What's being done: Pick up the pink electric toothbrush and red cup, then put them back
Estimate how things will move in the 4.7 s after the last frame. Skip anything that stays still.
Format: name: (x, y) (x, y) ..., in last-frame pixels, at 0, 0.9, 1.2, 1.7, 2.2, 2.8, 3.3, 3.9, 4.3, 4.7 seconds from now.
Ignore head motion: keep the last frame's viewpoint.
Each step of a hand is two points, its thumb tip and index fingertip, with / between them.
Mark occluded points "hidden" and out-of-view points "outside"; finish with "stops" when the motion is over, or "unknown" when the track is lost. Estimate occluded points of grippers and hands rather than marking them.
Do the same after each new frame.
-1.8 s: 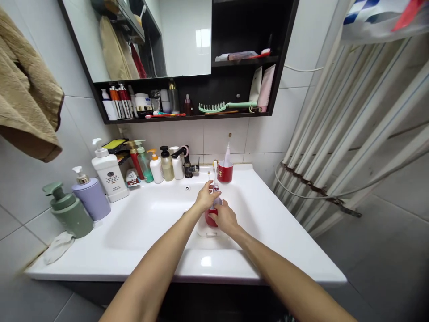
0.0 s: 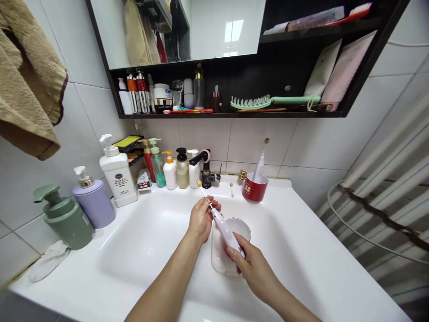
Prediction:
pink Hello Kitty electric toothbrush: (227, 234) (254, 215) (258, 212) (266, 211) (240, 229) (239, 231) (237, 232) (241, 236) (244, 244) (253, 233)
yellow-bristled toothbrush head: (202, 190) (226, 186) stops
dark-bristled toothbrush head: (231, 189) (231, 189) (231, 189) (231, 186) (212, 190) (207, 187) (213, 186) (217, 186) (219, 185) (249, 171)
left hand: (209, 199)/(211, 199) (227, 191)/(226, 192) (227, 188)/(226, 190) (235, 194)/(235, 192) (216, 194)/(219, 194) (217, 193)/(215, 198) (221, 193)/(221, 199) (226, 193)/(229, 202) (227, 195)/(230, 203) (231, 198)/(235, 201)
right hand: (229, 248)/(224, 239) (255, 225)/(249, 222) (257, 223)/(251, 221) (263, 219)/(256, 216) (242, 240)/(234, 233) (240, 242)/(232, 236) (237, 244)/(230, 233) (238, 243)/(230, 226) (238, 241)/(230, 227) (246, 219)/(240, 224)

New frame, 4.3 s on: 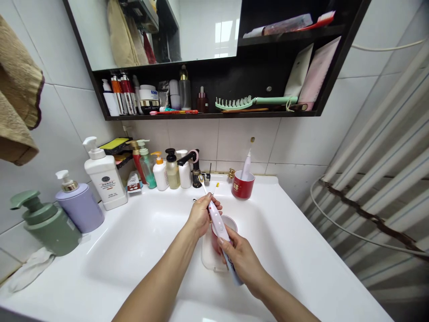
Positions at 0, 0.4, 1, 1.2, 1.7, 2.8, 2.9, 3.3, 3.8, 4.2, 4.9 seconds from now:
red cup with gold ornament: (223, 236) (223, 236) (228, 243) (253, 236) (279, 199) (273, 190) stops
pink Hello Kitty electric toothbrush: (223, 238) (231, 227) (231, 217) (254, 204) (283, 172) (271, 170) stops
red cup with gold ornament: (243, 185) (243, 185) (243, 185) (243, 185) (243, 185) (229, 234) (227, 235) (225, 228) stops
pink and blue electric toothbrush: (247, 166) (247, 166) (247, 166) (247, 166) (247, 166) (230, 205) (231, 203) (239, 243) (220, 241) stops
dark-bristled toothbrush head: (203, 183) (229, 169) (233, 181) (254, 167) (288, 144) (273, 144) stops
olive-bristled toothbrush head: (251, 144) (251, 144) (251, 144) (251, 144) (251, 144) (236, 172) (244, 164) (216, 186) (194, 195) stops
left hand: (212, 193)/(214, 201) (215, 195)/(219, 198) (227, 244)/(232, 248) (254, 238)/(259, 241) (280, 195)/(281, 195) (227, 238)/(229, 233) (225, 239)/(227, 236) (212, 209)/(217, 206) (203, 204)/(206, 206) stops
right hand: (220, 237)/(214, 223) (227, 215)/(223, 220) (226, 215)/(226, 222) (249, 205)/(248, 211) (276, 175)/(276, 178) (228, 202)/(228, 206) (231, 196)/(230, 199) (230, 225)/(228, 234) (217, 243)/(216, 247) (217, 242)/(218, 249) (219, 243)/(218, 251)

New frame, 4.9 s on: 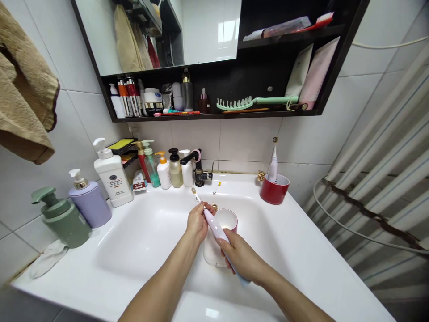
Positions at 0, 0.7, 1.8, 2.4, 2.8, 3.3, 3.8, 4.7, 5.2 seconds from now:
red cup with gold ornament: (227, 224) (227, 224) (227, 224) (227, 224) (227, 224) (227, 224) (227, 224) (227, 224) (230, 233)
pink and blue electric toothbrush: (222, 240) (235, 231) (229, 240) (225, 246) (226, 244) (227, 244) (227, 244) (233, 205) (229, 207)
yellow-bristled toothbrush head: (218, 186) (218, 186) (204, 186) (202, 190) (203, 189) (205, 190) (205, 189) (240, 157) (228, 174)
olive-bristled toothbrush head: (196, 195) (221, 185) stops
left hand: (205, 203)/(206, 204) (224, 190)/(225, 193) (202, 195)/(206, 195) (205, 198)/(205, 199) (208, 199)/(209, 198) (212, 200)/(213, 200) (213, 199)/(214, 202) (215, 202)/(216, 201) (224, 230)/(229, 230)
right hand: (220, 238)/(219, 246) (233, 224)/(227, 227) (225, 233)/(222, 239) (219, 235)/(217, 242) (221, 234)/(219, 241) (222, 232)/(218, 237) (220, 232)/(218, 240) (230, 201)/(229, 204) (226, 204)/(226, 213)

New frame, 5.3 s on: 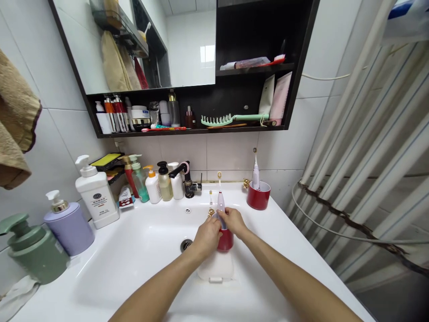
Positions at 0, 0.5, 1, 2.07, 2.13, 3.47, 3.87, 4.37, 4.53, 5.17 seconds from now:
red cup with gold ornament: (258, 196) (258, 196) (258, 196) (258, 196) (257, 197) (210, 246) (210, 237) stops
pink Hello Kitty electric toothbrush: (255, 177) (255, 177) (255, 177) (255, 177) (254, 178) (200, 219) (220, 258) (229, 272) (226, 262) (231, 273)
red cup with gold ornament: (225, 238) (234, 196) (232, 192) stops
pink and blue electric toothbrush: (221, 211) (233, 177) stops
yellow-bristled toothbrush head: (220, 180) (234, 154) stops
dark-bristled toothbrush head: (255, 154) (255, 154) (255, 154) (255, 154) (253, 155) (193, 183) (218, 194) (238, 204) stops
left hand: (219, 233)/(224, 231) (230, 193)/(232, 193) (226, 191)/(229, 181) (211, 185)/(227, 208) (213, 192)/(226, 213) (201, 211)/(200, 204) (223, 227)/(223, 224) (229, 232)/(239, 243) (232, 232)/(237, 245) (232, 233)/(239, 247)
right hand: (218, 209)/(219, 217) (230, 180)/(230, 180) (234, 175)/(235, 171) unknown

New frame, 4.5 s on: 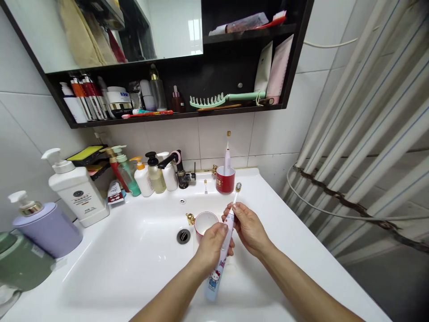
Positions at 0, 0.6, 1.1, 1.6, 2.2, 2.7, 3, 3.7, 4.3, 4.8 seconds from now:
pink Hello Kitty electric toothbrush: (221, 253) (227, 265) (224, 265) (211, 250) (199, 240) (206, 250) (222, 261) (224, 259) (222, 261) (210, 239)
dark-bristled toothbrush head: (237, 193) (235, 192) (237, 194) (229, 199) (198, 185) stops
olive-bristled toothbrush head: (206, 185) (206, 185) (206, 185) (206, 185) (200, 184) (213, 187) (231, 191) (230, 190) (227, 190) (194, 180)
left hand: (227, 223)/(232, 234) (227, 223)/(235, 237) (227, 225)/(235, 239) (205, 210)/(215, 219) (194, 205)/(201, 213) (203, 211)/(214, 220) (221, 225)/(233, 237) (222, 224)/(234, 235) (220, 221)/(230, 232) (203, 209)/(209, 213)
right hand: (233, 204)/(230, 208) (233, 205)/(232, 208) (234, 204)/(233, 207) (224, 205)/(223, 205) (200, 182)/(201, 182) (211, 191)/(210, 195) (230, 197)/(228, 202) (230, 197)/(227, 202) (225, 199)/(223, 206) (209, 221)/(204, 217)

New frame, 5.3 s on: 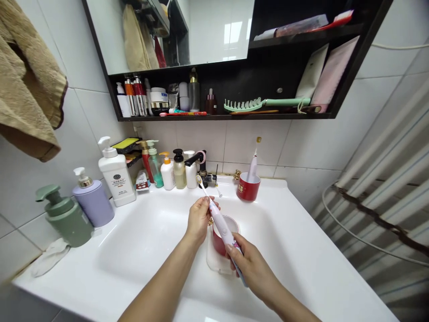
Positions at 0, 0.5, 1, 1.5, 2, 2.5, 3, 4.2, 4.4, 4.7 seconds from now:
red cup with gold ornament: (225, 237) (225, 237) (225, 237) (233, 251) (293, 244) (297, 198) (288, 193) (282, 196) stops
pink Hello Kitty electric toothbrush: (225, 236) (229, 246) (234, 213) (233, 222) (287, 203) (299, 171) (291, 169) (282, 175) stops
red cup with gold ornament: (248, 188) (248, 188) (248, 188) (248, 188) (248, 188) (248, 188) (254, 189) (232, 241) (230, 237) (230, 237)
pink and blue electric toothbrush: (253, 168) (253, 168) (253, 168) (253, 168) (253, 168) (253, 168) (254, 169) (246, 216) (244, 257) (232, 242)
yellow-bristled toothbrush head: (257, 144) (257, 144) (257, 144) (257, 144) (257, 144) (257, 144) (258, 146) (241, 161) (219, 192) (207, 194)
olive-bristled toothbrush head: (202, 185) (206, 188) (236, 161) (238, 184) (290, 164) (303, 145) (294, 147) (284, 147) stops
left hand: (209, 197)/(213, 199) (214, 200)/(216, 204) (221, 212)/(220, 208) (224, 247)/(230, 245) (274, 233)/(276, 230) (285, 196)/(288, 196) (253, 189)/(254, 188) (228, 221)/(232, 217) (225, 203)/(229, 207) (216, 203)/(217, 206)
right hand: (227, 244)/(222, 242) (226, 245)/(223, 254) (231, 206)/(229, 209) (226, 218)/(228, 226) (271, 204)/(270, 210) (282, 180)/(284, 181) (281, 176)/(283, 181) (241, 203)/(238, 208) (234, 234)/(233, 245) (228, 242)/(228, 245)

